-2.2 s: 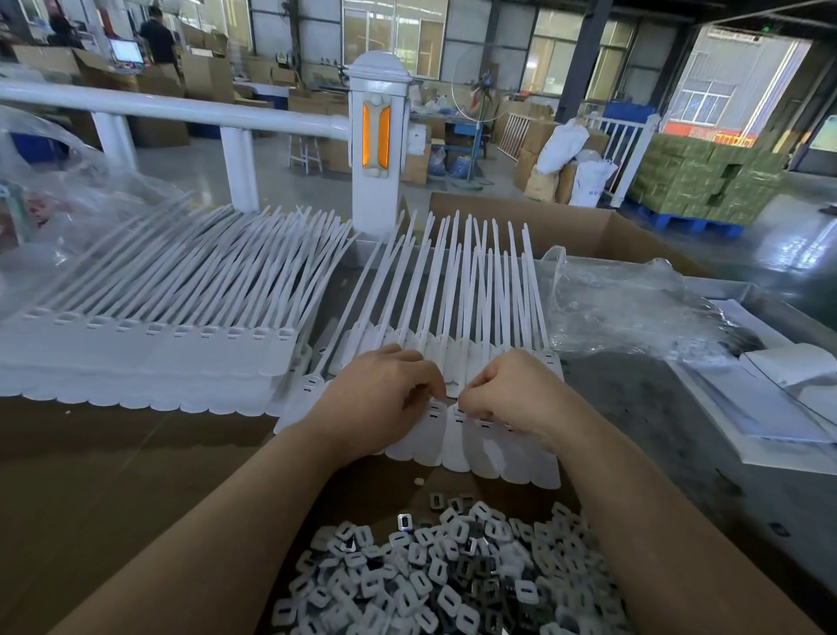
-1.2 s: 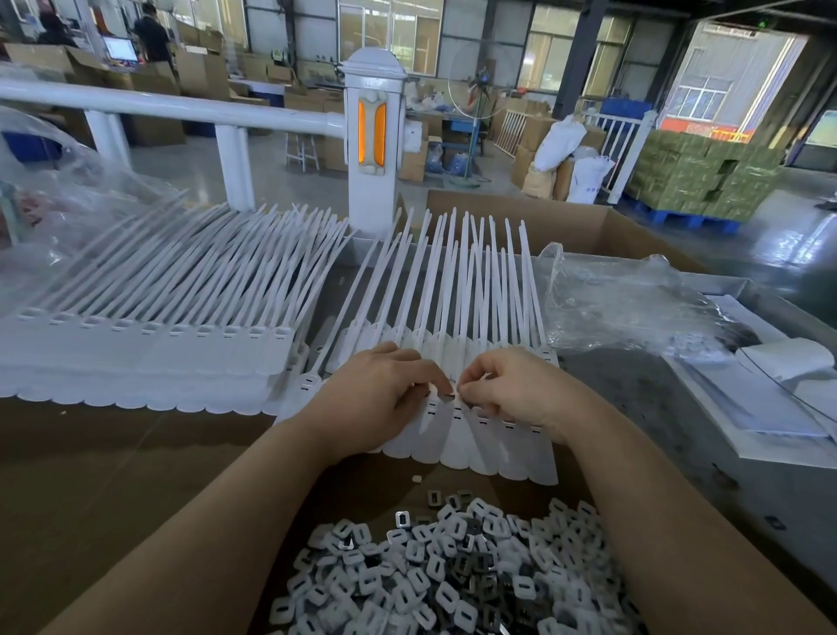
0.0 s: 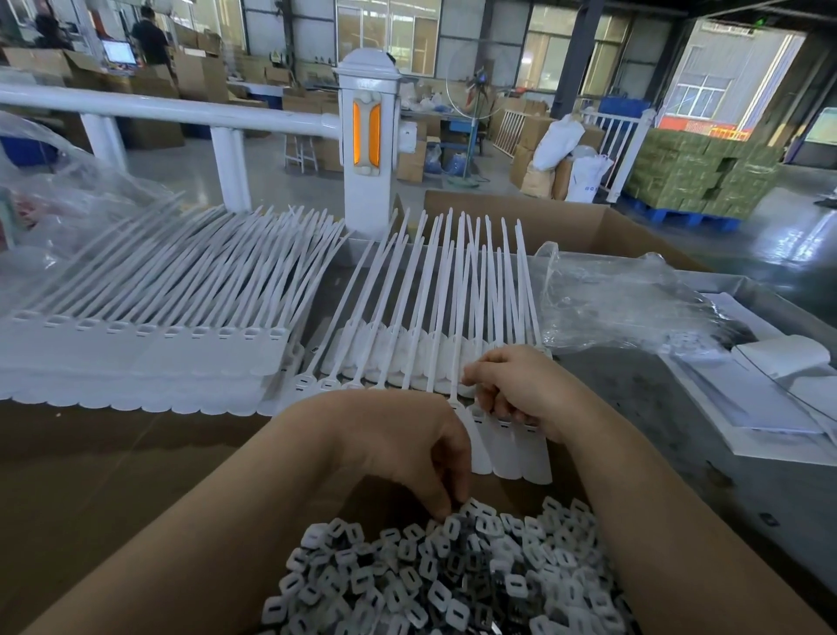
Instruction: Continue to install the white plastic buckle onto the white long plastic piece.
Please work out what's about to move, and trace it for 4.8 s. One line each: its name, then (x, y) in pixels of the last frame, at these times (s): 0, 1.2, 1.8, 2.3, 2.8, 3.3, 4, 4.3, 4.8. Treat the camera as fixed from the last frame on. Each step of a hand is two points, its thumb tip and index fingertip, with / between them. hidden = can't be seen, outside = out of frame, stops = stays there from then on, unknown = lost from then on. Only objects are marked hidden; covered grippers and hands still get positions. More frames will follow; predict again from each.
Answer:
small dark metal clip: hidden (441, 422) (427, 437) stops
small dark metal clip: (451, 516) (448, 417) (448, 422) (455, 373) (453, 365) (469, 386) (474, 408) stops
left hand: (452, 509)/(466, 499) (437, 429)/(448, 418) (449, 425)/(453, 417) (455, 376)/(451, 372) (456, 362)/(450, 372) (457, 398)/(457, 379) (438, 383)/(433, 347) stops
right hand: (467, 373)/(463, 386) (465, 368)/(461, 380) (466, 369)/(462, 381) (451, 366)/(449, 377) (452, 368)/(451, 371) (472, 387)/(468, 386) (476, 414)/(492, 412) (479, 414)/(492, 417) (478, 411)/(470, 407)

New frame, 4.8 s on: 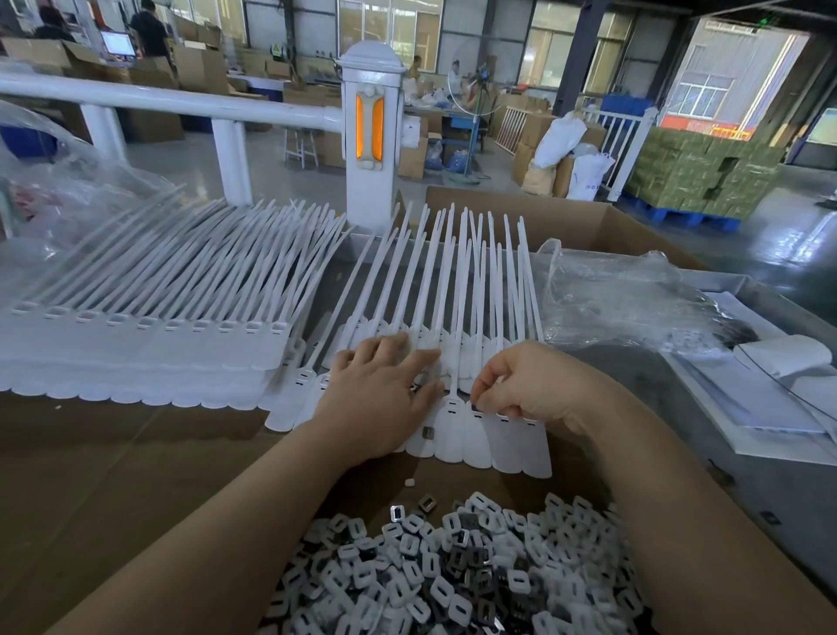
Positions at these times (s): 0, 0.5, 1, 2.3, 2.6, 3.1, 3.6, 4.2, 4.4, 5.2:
small dark metal clip: (428, 432) (427, 434) (428, 437) (433, 436) (433, 436) (433, 436) (433, 436) (433, 436) (433, 436) (431, 452)
small dark metal clip: hidden hidden hidden (452, 356) (451, 354) (468, 360) (505, 408) stops
left hand: (442, 378)/(435, 342) (420, 367)/(430, 349) (419, 368)/(430, 349) (443, 350)/(450, 358) (443, 344)/(448, 355) (456, 357)/(459, 367) (436, 376)/(453, 375) (430, 374)/(454, 374) (424, 369)/(450, 368) (423, 370)/(448, 369)
right hand: (480, 408)/(472, 403) (422, 443)/(417, 432) (424, 441)/(424, 429) (452, 359)/(451, 363) (459, 346)/(457, 352) (472, 356)/(470, 367) (506, 394)/(509, 407) (504, 393)/(509, 399) (463, 408)/(467, 398) (430, 458)/(428, 443)

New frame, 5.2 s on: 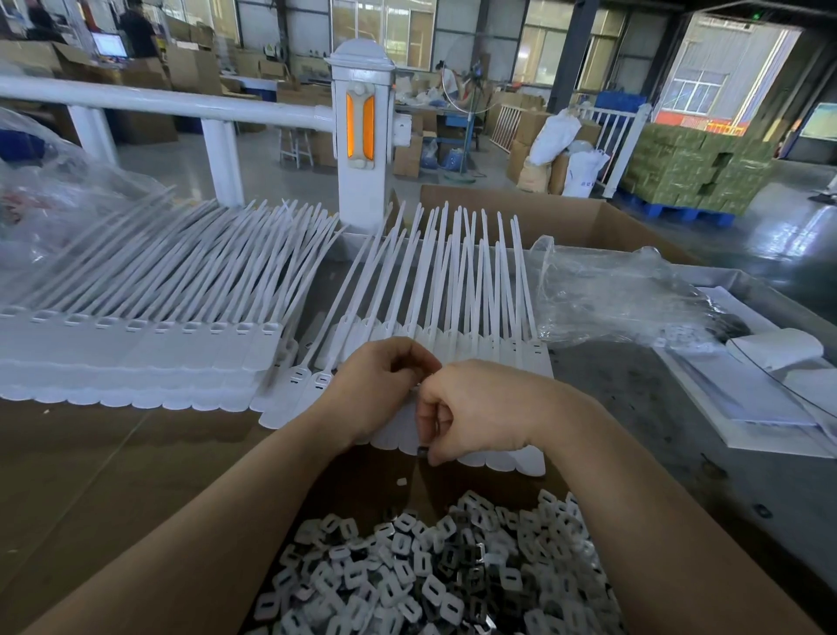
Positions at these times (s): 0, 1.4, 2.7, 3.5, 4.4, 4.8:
small dark metal clip: (424, 452) (444, 362) (523, 410) (523, 414) stops
left hand: (415, 370)/(440, 368) (444, 360)/(445, 372) (478, 434)/(504, 397) (484, 432)/(511, 395) (494, 424)/(529, 404) (549, 519)/(565, 483)
right hand: (422, 458)/(420, 443) (442, 352)/(441, 358) (527, 399)/(528, 413) (521, 411)/(529, 427) (527, 385)/(527, 404) (522, 380)/(525, 403)

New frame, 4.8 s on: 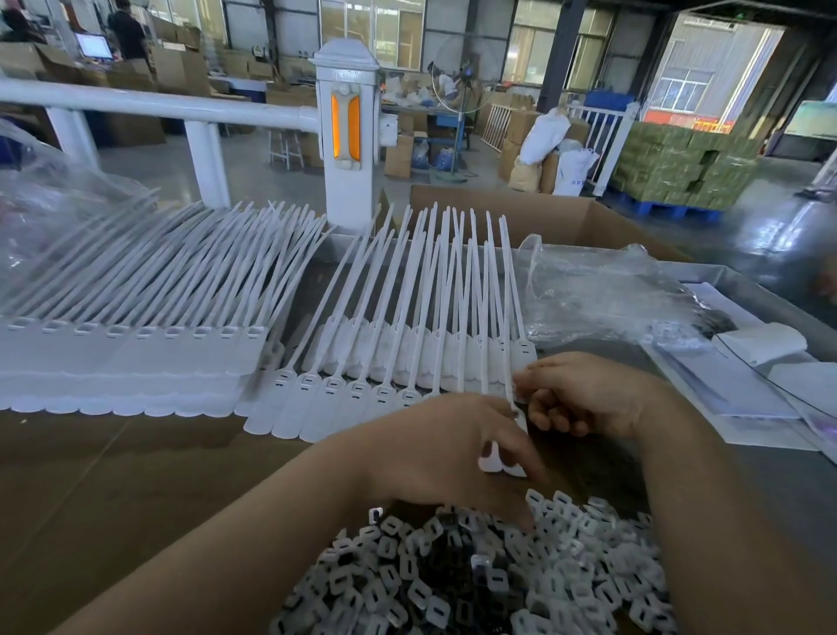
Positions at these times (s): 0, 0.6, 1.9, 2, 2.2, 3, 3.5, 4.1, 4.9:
white plastic buckle: hidden (491, 417) (447, 359) (452, 361) (466, 385) (465, 397) (463, 407) hidden hidden
left hand: (537, 517)/(553, 480) (490, 418)/(492, 408) (437, 351)/(446, 350) (442, 356)/(453, 356) (457, 380)/(470, 387) (464, 382)/(474, 388) (460, 404)/(490, 389) (509, 449)/(506, 461) (479, 396)/(483, 389)
right hand: (511, 378)/(514, 401) (506, 371)/(505, 379) (449, 354)/(449, 358) (459, 356)/(457, 359) (465, 361)/(461, 365) (464, 359)/(459, 364) (468, 354)/(462, 362) (470, 359)/(463, 367) (474, 352)/(464, 360)

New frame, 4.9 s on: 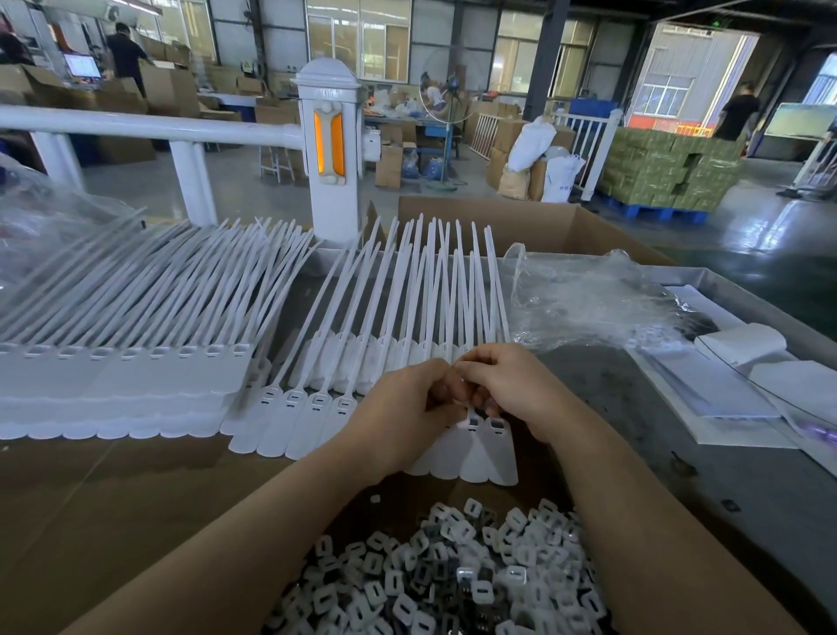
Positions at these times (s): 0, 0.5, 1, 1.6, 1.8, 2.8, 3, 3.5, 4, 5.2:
strip of white plastic seal ties: (392, 385) (392, 385) (406, 393) (403, 401) (389, 391) (355, 393) stops
left hand: (462, 409)/(465, 402) (453, 390)/(466, 383) (346, 368)/(314, 334) (307, 314)/(316, 330) (273, 300)/(282, 320) (448, 416)/(440, 415) (437, 397)/(447, 400) (444, 405)/(453, 408) (450, 404)/(449, 405) (479, 442)/(479, 428)
right hand: (458, 364)/(448, 373) (460, 361)/(456, 366) (502, 363)/(526, 344) (513, 352)/(520, 369) (492, 342)/(494, 345) (454, 366)/(453, 341) (454, 364)/(452, 342) (454, 363)/(452, 341) (455, 364)/(452, 342) (444, 379)/(447, 350)

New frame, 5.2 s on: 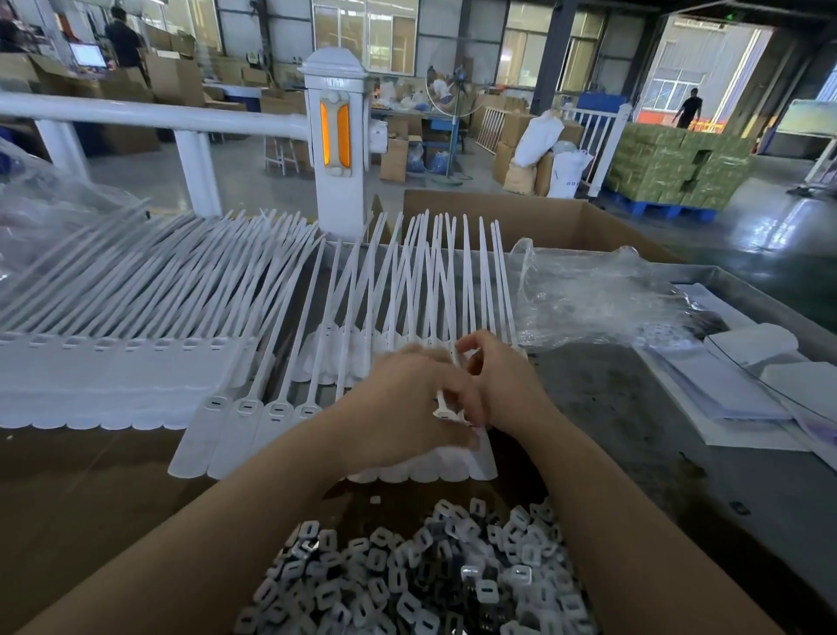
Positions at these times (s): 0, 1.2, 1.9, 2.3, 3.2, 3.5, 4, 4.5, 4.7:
white plastic buckle: hidden (447, 372) (437, 357) (456, 375) (472, 411) stops
left hand: (485, 439)/(485, 424) (449, 369)/(451, 367) (427, 349)/(436, 349) (456, 372)/(459, 372) (472, 394)/(478, 395) (472, 400)/(483, 404) (451, 424)/(485, 405) (326, 359)/(283, 301) (293, 365)/(235, 308)
right hand: (449, 374)/(453, 345) (458, 349)/(444, 337) (440, 349)/(435, 357) (456, 350)/(444, 355) (462, 356)/(449, 356) (462, 354)/(449, 355) (461, 353)/(448, 352) (452, 374)/(480, 404) (432, 395)/(475, 409)

